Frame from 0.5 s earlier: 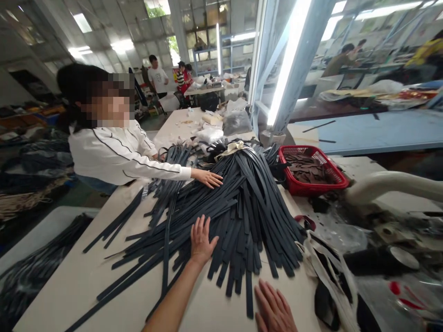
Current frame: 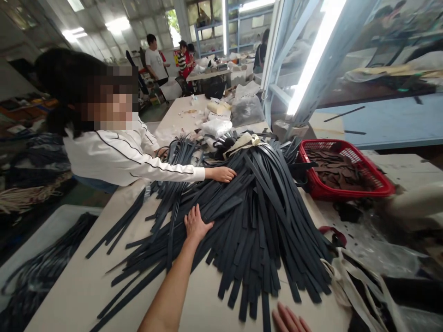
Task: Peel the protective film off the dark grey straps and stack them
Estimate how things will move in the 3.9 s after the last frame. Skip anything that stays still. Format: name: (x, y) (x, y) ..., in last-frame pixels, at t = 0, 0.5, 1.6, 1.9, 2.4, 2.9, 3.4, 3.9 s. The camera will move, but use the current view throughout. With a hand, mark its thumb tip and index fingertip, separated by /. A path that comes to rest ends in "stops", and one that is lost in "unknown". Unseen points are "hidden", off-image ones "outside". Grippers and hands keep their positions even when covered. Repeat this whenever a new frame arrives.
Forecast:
dark grey strap: hidden hidden (258, 250) (258, 250) (258, 250) (258, 250) (177, 295) (200, 264)
left hand: (210, 222)/(198, 206) (196, 234)/(182, 219) (187, 294)/(192, 275) (182, 285)/(184, 266) (183, 290)/(182, 269) (185, 285)/(184, 265) (188, 280)/(185, 263) (181, 279)/(184, 275)

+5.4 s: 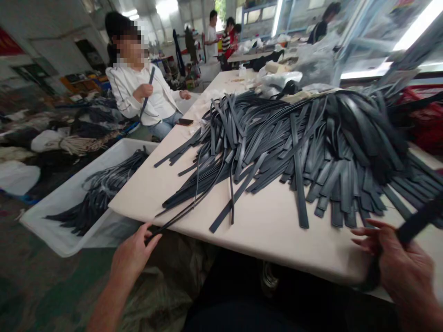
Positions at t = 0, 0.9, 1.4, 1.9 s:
dark grey strap: (405, 234) (374, 233) (369, 229) (372, 229)
dark grey strap: (173, 219) (194, 204) (205, 138) outside
left hand: (156, 233)/(152, 225) (185, 220)/(186, 214) unknown
right hand: (383, 223)/(371, 224) (365, 230)/(351, 226) (361, 231)/(348, 226) (365, 232)/(350, 228)

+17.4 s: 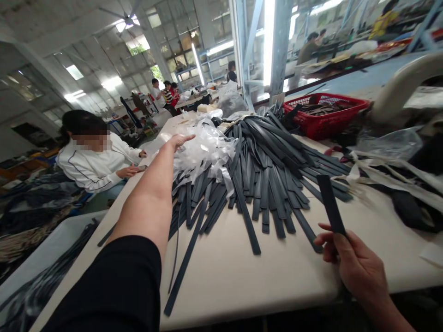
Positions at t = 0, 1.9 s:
dark grey strap: (337, 226) (236, 241)
bunch of clear plastic film strips: (201, 149) (177, 182)
left hand: (196, 138)/(185, 133) outside
right hand: (333, 230)/(320, 226) (221, 259)/(222, 263)

